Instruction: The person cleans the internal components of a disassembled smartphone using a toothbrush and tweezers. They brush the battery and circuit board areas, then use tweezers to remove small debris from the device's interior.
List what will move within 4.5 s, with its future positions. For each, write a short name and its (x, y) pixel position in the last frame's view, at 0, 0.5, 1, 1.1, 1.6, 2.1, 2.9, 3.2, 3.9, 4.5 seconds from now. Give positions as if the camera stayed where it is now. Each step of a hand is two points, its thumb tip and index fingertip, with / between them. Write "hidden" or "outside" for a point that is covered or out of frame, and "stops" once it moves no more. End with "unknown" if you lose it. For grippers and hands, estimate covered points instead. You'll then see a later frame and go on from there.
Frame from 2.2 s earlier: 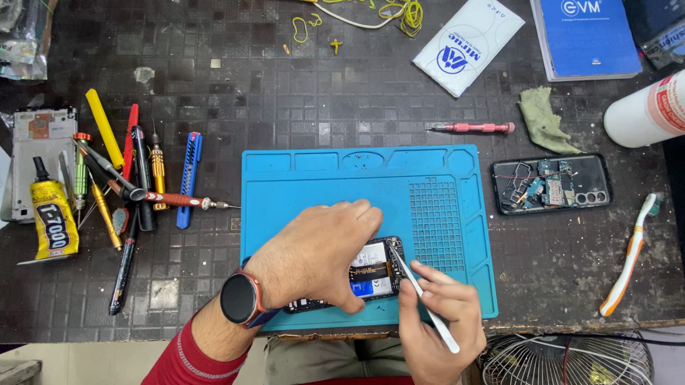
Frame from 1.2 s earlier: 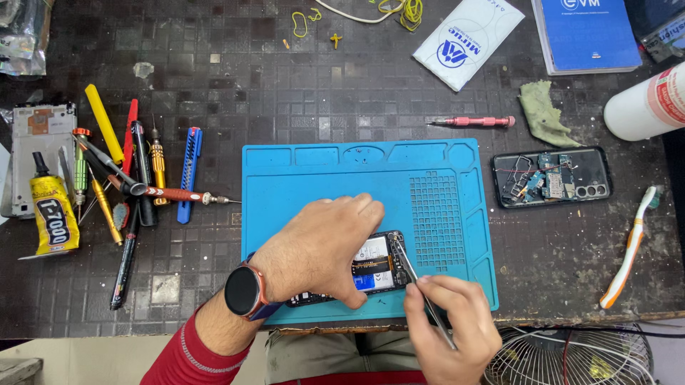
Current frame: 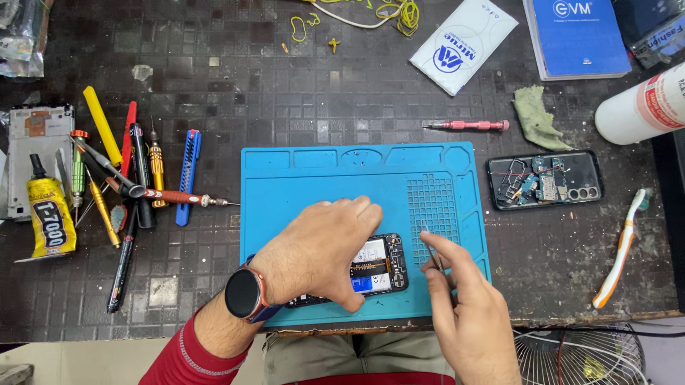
metal tweezers: (440, 267) (437, 274) (444, 276) (444, 278) (432, 277) (422, 273) (411, 271) (411, 272) (420, 277) (560, 218)
right hand: (432, 276)/(430, 235) (419, 271)/(425, 256) (427, 271)/(437, 262) (425, 273)/(437, 269) (413, 268)/(427, 263) (408, 269)/(424, 264) (403, 269)/(412, 262) (399, 269)/(411, 262) (409, 270)/(421, 266) (553, 208)/(562, 207)

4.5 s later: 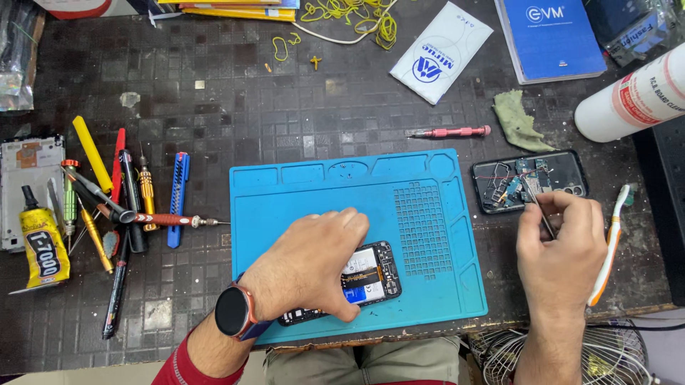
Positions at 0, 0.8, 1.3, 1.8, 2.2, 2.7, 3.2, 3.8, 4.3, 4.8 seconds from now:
metal tweezers: (544, 218) (550, 216) (550, 218) (555, 225) (573, 234) (603, 227) (609, 235) (606, 231) (611, 214) (637, 207)
left hand: (350, 306)/(349, 244) (351, 305)/(350, 243) (353, 306)/(350, 245) (351, 304)/(354, 243) (351, 303)/(355, 240) (376, 264)/(352, 234) (370, 242)/(349, 231) (370, 234)/(345, 227) (372, 231)/(341, 227) (370, 229)/(337, 225)
right hand: (536, 209)/(545, 207) (547, 221)/(545, 190) (547, 221)/(546, 183) (551, 220)/(552, 200) (566, 221)/(566, 217) (584, 233)/(593, 231) (592, 229)/(601, 236) (630, 239)/(624, 243) (617, 240)/(622, 243) (642, 235)/(629, 236)

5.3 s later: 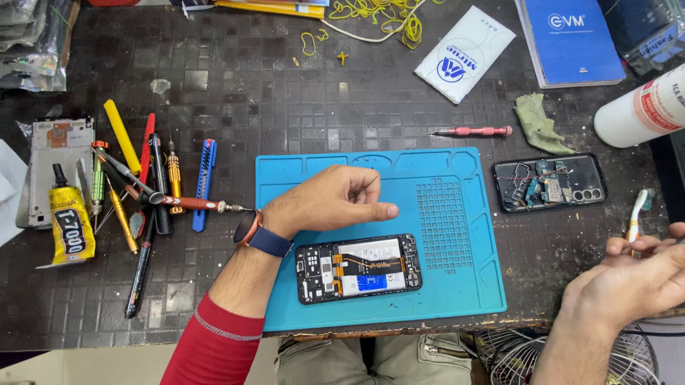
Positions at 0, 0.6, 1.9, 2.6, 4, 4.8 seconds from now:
metal tweezers: (658, 220) (654, 230) (626, 232) (546, 235) (449, 229) (422, 219)
left hand: (395, 217)/(359, 212) (395, 215)/(361, 211) (398, 212)/(366, 211) (399, 216)/(367, 210) (378, 262)/(358, 224) (375, 259)/(356, 224)
right hand: outside/(670, 236) (646, 231)/(644, 228) (600, 218)/(593, 222) (519, 244)/(514, 231) (427, 241)/(429, 238) (409, 237)/(415, 243)

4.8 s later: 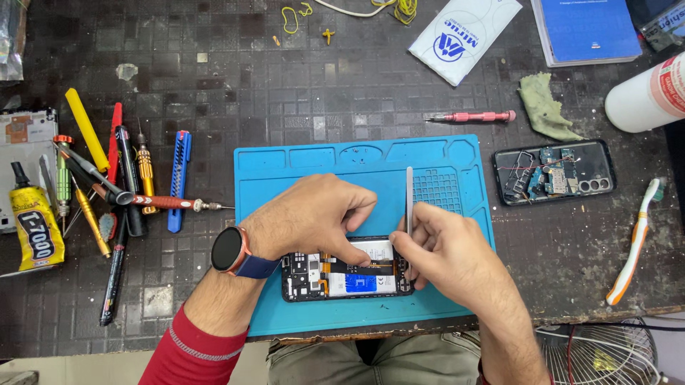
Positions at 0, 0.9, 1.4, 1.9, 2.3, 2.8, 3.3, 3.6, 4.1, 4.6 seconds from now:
metal tweezers: (409, 219) (427, 229) (585, 162) (566, 183) (525, 200) (496, 213) (526, 174) (517, 175) (516, 177) (449, 244)
small black and silver phone component: (405, 286) (405, 286) (525, 210) (495, 221) (458, 234) (435, 248) (433, 232) (425, 230) (423, 232) (449, 215)
left hand: (359, 263)/(337, 227) (363, 262)/(337, 227) (364, 263)/(337, 231) (363, 256)/(340, 228) (417, 253)/(414, 219) (431, 262)/(423, 252) (421, 239)/(422, 233) (416, 238)/(414, 232) (412, 242)/(408, 236) (420, 251)/(413, 241)
right hand: (395, 238)/(402, 244) (412, 248)/(412, 255) (564, 171)/(552, 181) (549, 202)/(534, 201) (499, 215)/(494, 210) (469, 238)/(464, 228) (540, 180)/(506, 207) (532, 182)/(497, 208) (531, 187)/(495, 207) (452, 279)/(441, 264)

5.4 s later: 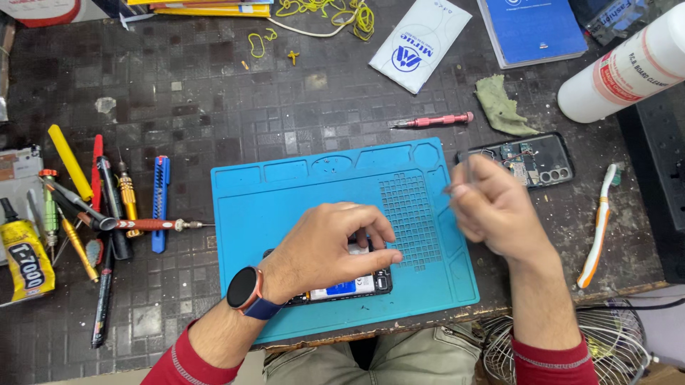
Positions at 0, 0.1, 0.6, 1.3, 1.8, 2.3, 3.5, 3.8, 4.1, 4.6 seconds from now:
metal tweezers: (469, 176) (518, 157) (548, 153) (561, 154) (551, 155) (542, 157) (517, 165) (516, 164) (522, 162) (515, 163)
opened smartphone with exposed battery: (326, 273) (326, 273) (325, 277) (326, 272) (324, 263) (331, 270) (328, 270) (330, 269) (328, 261) (328, 299)
left hand: (396, 260)/(383, 245) (398, 260)/(385, 247) (371, 319)/(380, 243) (367, 303)/(380, 232) (371, 294)/(382, 215) (375, 299)/(383, 224) (360, 260)/(374, 212) (359, 256)/(374, 214) (359, 251)/(381, 205) (310, 318)/(328, 286)
right hand: (458, 189)/(459, 193) (494, 163)/(502, 167) (530, 160)/(535, 162) (549, 165)/(555, 167) (539, 159)/(545, 166) (528, 156)/(535, 164) (505, 158)/(512, 166) (503, 160)/(511, 167) (508, 159)/(517, 169) (503, 160)/(510, 168)

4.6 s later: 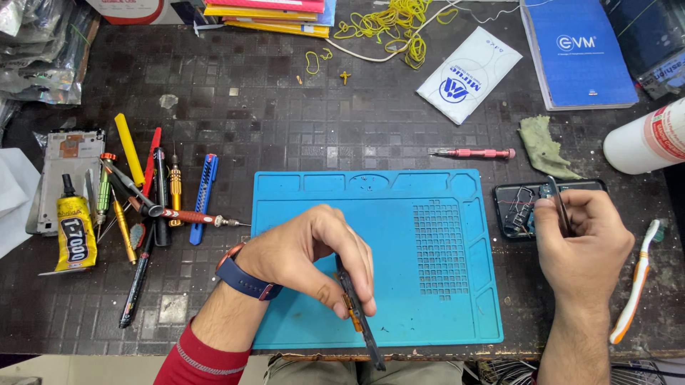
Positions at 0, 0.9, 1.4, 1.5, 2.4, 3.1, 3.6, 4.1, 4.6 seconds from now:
metal tweezers: (560, 206) (477, 229) (511, 215) (513, 210) (493, 215) stops
opened smartphone with exposed battery: (356, 308) (390, 255) (370, 266) (370, 264) (366, 269) (357, 279) (347, 288) (345, 293) (341, 296)
white and orange toothbrush: (639, 280) (639, 280) (639, 280) (639, 280) (639, 280) (671, 302) (426, 325) (431, 347) (429, 319)
left hand: (337, 323)/(359, 295) (386, 265)/(406, 245) (394, 260)/(405, 240) (395, 257)/(405, 237) (393, 263)/(405, 242) (393, 273)/(396, 266) (386, 292)/(399, 275) (384, 299)/(394, 279) (382, 305)/(396, 279)
right hand: (545, 201)/(553, 210) (494, 253)/(486, 219) (501, 217)/(523, 219) (508, 213)/(524, 219) (507, 211)/(511, 212) (657, 331)/(665, 328) (430, 342)/(429, 312) (444, 365)/(439, 340) (440, 348)/(434, 318)

